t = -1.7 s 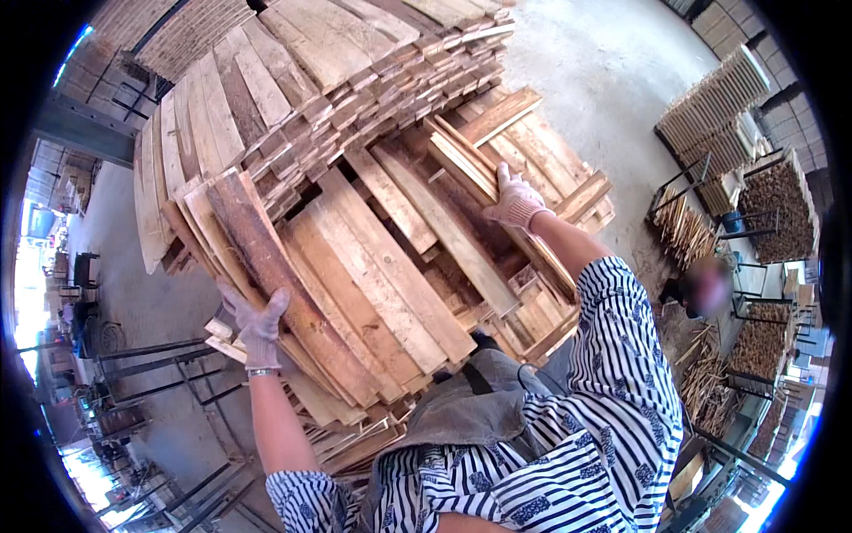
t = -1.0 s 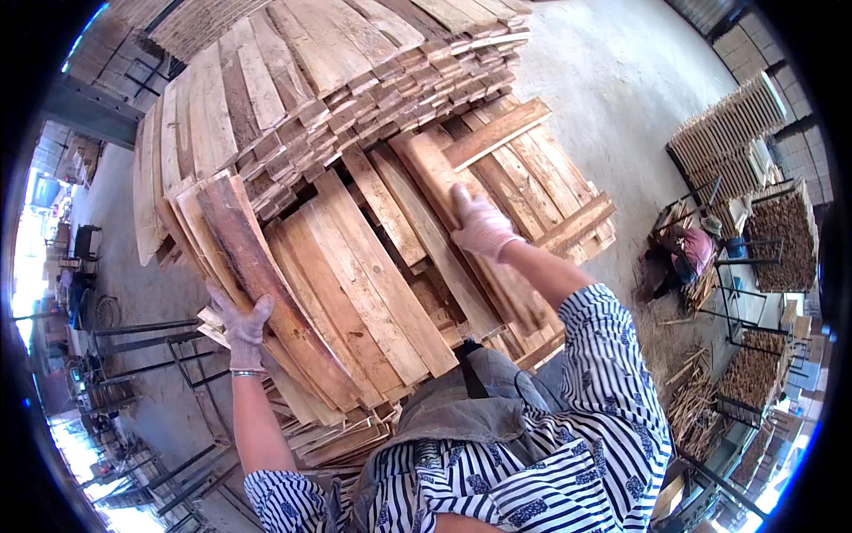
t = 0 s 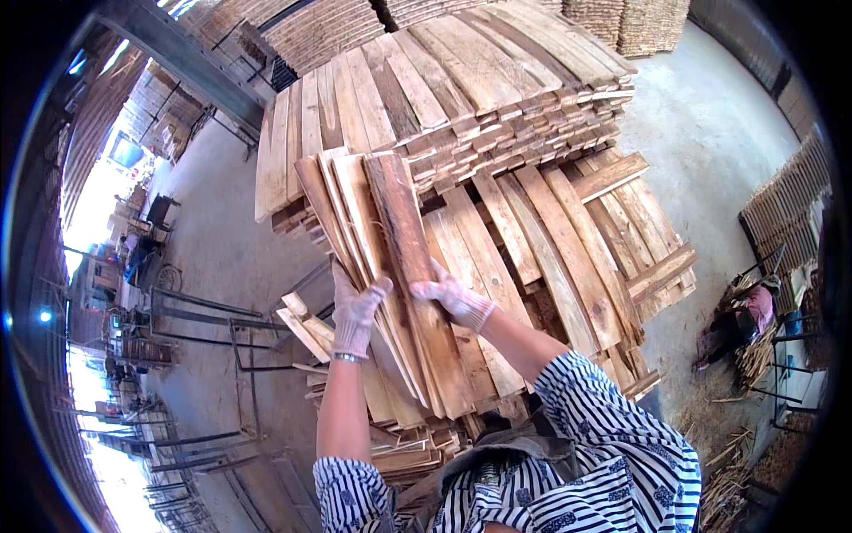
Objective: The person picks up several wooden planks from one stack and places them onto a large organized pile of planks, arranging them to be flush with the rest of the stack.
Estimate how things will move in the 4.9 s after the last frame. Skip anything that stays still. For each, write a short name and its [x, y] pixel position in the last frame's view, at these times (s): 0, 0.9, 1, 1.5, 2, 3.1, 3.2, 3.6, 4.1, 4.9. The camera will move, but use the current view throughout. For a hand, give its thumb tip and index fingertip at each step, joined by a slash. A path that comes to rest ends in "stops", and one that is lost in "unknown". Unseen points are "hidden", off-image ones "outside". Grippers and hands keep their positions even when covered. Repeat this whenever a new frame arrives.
bundle of pale wooden planks: [373, 280] [453, 323] [456, 325] [441, 333] [440, 331] [446, 299] stops
bunch of planks with a reddish bark slab: [419, 273] [601, 260] [622, 257] [613, 243] [627, 242] [647, 226] [644, 229] [644, 233] [643, 218] hidden
left hand: [378, 277]/[340, 255] [463, 297]/[421, 291] [463, 297]/[419, 292] [457, 301]/[427, 291] [456, 302]/[429, 289] unknown
right hand: [409, 286]/[415, 257] [583, 262]/[602, 227] [600, 249]/[615, 218] [586, 234]/[600, 206] [600, 222]/[615, 203] [637, 217]/[628, 213] [632, 225]/[629, 219] [620, 237]/[628, 205] [633, 214]/[636, 203] [489, 430]/[482, 424]

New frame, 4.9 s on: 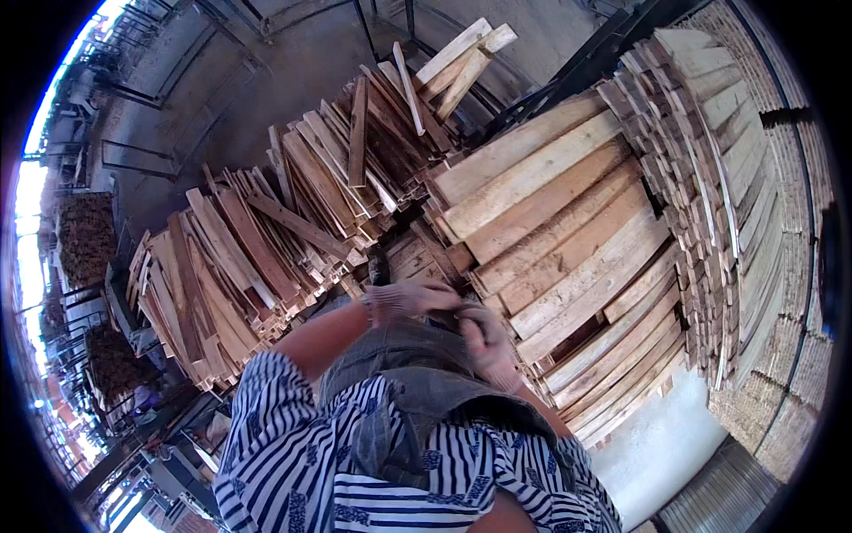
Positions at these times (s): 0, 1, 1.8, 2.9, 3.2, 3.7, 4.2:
bundle of mixed wooden planks: [357, 147] [366, 163] [347, 170] [347, 222] [379, 145] [616, 95] [603, 154]
bunch of wide tan planks: hidden hidden hidden hidden hidden [745, 189] [687, 260]
left hand: [456, 308]/[463, 296] [367, 181]/[332, 196] [334, 199]/[325, 204] [324, 255]/[335, 254] [315, 179]/[318, 157] [543, 251]/[539, 121] [595, 305]/[618, 235]
right hand: [464, 322]/[465, 309] [402, 190]/[415, 203] [347, 226]/[378, 224] [358, 260]/[377, 252] [385, 221]/[433, 183] [576, 322]/[675, 305] [575, 315]/[641, 294]

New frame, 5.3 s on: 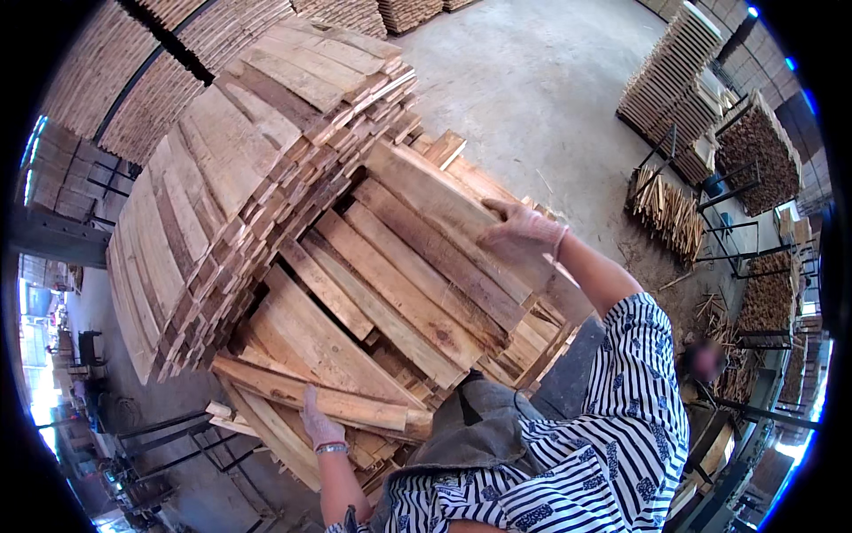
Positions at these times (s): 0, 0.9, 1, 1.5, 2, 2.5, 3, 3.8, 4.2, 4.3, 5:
bundle of mixed wooden planks: [326, 397] [326, 398] [327, 398] [321, 405] [162, 450] [232, 422] [266, 415] [282, 468] [317, 480] [328, 489] [368, 469]
bunch of wide tan planks: [473, 227] [501, 170] [498, 186] stops
bunch of narrow wooden slats: hidden hidden hidden hidden [155, 403] [238, 382] [488, 354] [530, 318] [519, 315] [529, 321] [574, 311]
left hand: [308, 389]/[311, 385] [305, 394]/[313, 387] [306, 395]/[313, 389] [309, 392]/[310, 384] [251, 463]/[229, 434] [299, 430]/[278, 407] [261, 430]/[253, 404] [256, 464]/[261, 447] [290, 475]/[288, 462] [297, 480]/[302, 468] [347, 459]/[357, 447]
right hand: [483, 236]/[485, 201] [497, 174]/[495, 153] [490, 177]/[492, 159] [413, 242]/[413, 207] [300, 473]/[246, 396] [306, 449]/[290, 393] [470, 367]/[469, 345] [538, 294]/[521, 295] [522, 286]/[506, 287] [529, 296]/[513, 295] [564, 296]/[561, 295]

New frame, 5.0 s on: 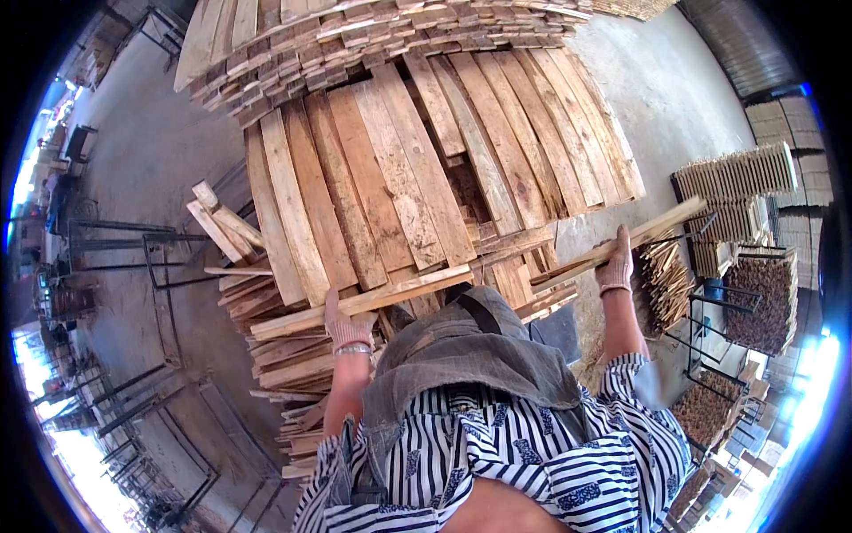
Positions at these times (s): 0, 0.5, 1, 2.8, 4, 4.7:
bundle of mixed wooden planks: [362, 302] [236, 263] [338, 103] [326, 110] [343, 99] [343, 99]
bunch of narrow wooden slats: [619, 244] [558, 172] [547, 173] [499, 76] hidden hidden
bunch of dark bark-covered planks: hidden hidden hidden hidden [255, 343] [282, 320]
left hand: [334, 288]/[344, 286] [268, 264]/[255, 257] [343, 118]/[335, 88] [347, 117]/[337, 98] [330, 324]/[330, 323] [385, 348]/[383, 348]
right hand: [620, 225]/[612, 227] [566, 195]/[577, 163] [571, 204]/[568, 167] [527, 82]/[511, 59] [255, 311]/[255, 292] [329, 324]/[316, 294]

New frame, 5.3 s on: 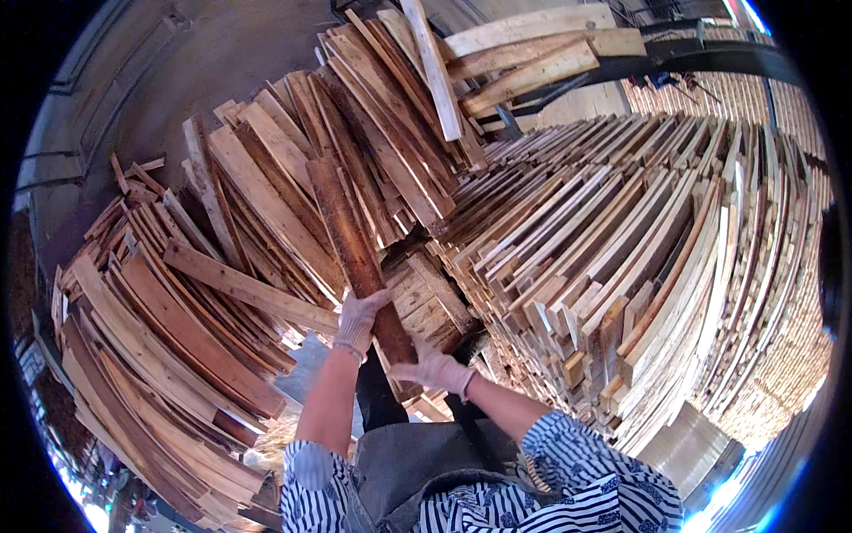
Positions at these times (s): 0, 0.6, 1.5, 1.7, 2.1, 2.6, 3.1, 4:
bunch of dark bark-covered planks: [362, 273] [313, 352] hidden hidden hidden [788, 415] [619, 397] [619, 397]
bunch of reddish bark-edged slats: [359, 153] [352, 172] hidden hidden hidden [735, 414] [638, 445] [633, 457]
left hand: [382, 290]/[377, 284] [339, 379]/[337, 364] [723, 518]/[758, 485] [741, 514]/[767, 430] [731, 502]/[760, 438] [736, 456]/[764, 405] [607, 401]/[632, 376] [614, 396]/[627, 378]
right hand: [391, 355]/[402, 328] [357, 257]/[385, 233] [647, 529]/[714, 450] [686, 519]/[739, 483] [701, 482]/[745, 458] [703, 441]/[726, 402] [613, 447]/[633, 428] [615, 464]/[629, 447]

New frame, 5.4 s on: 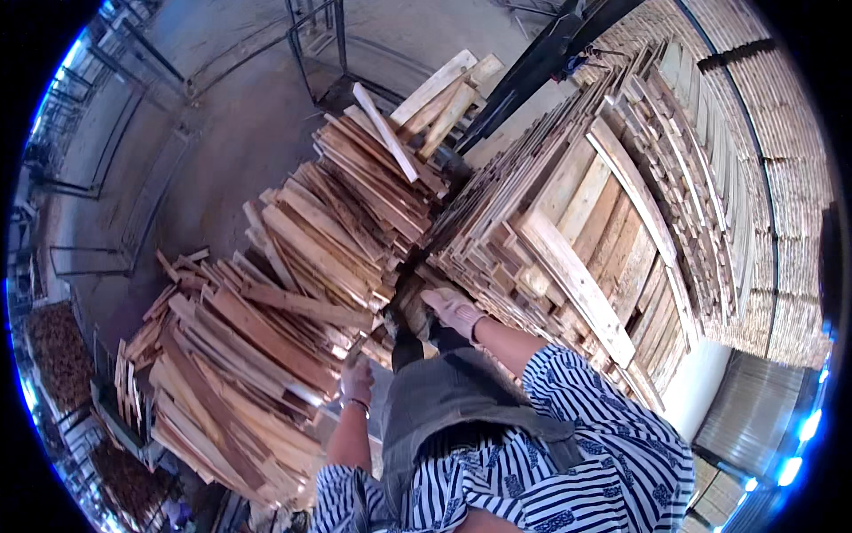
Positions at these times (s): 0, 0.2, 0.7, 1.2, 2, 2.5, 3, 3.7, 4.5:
knotty pale wooden planks: [386, 133] [386, 133] [381, 130] [358, 172] [360, 185] [343, 186] [332, 194] [364, 242] [485, 211]
bundle of pale and brown planks: [373, 167] [373, 167] [373, 167] [373, 167] [399, 155] [377, 179] [368, 184] [390, 251] [474, 176]
left hand: [364, 355]/[362, 348] [373, 346]/[369, 343] [378, 271]/[374, 264] [368, 216]/[376, 217] [385, 213]/[370, 214] [358, 221]/[359, 221] [353, 239]/[347, 240] [354, 297]/[363, 300] [406, 252]/[409, 232]
right hand: [432, 297]/[436, 305] [400, 251]/[415, 246] [406, 155]/[427, 141] [410, 201]/[417, 193] [423, 171]/[426, 172] [380, 186]/[394, 186] [371, 200]/[384, 200] [399, 275]/[397, 281] [535, 275]/[515, 202]

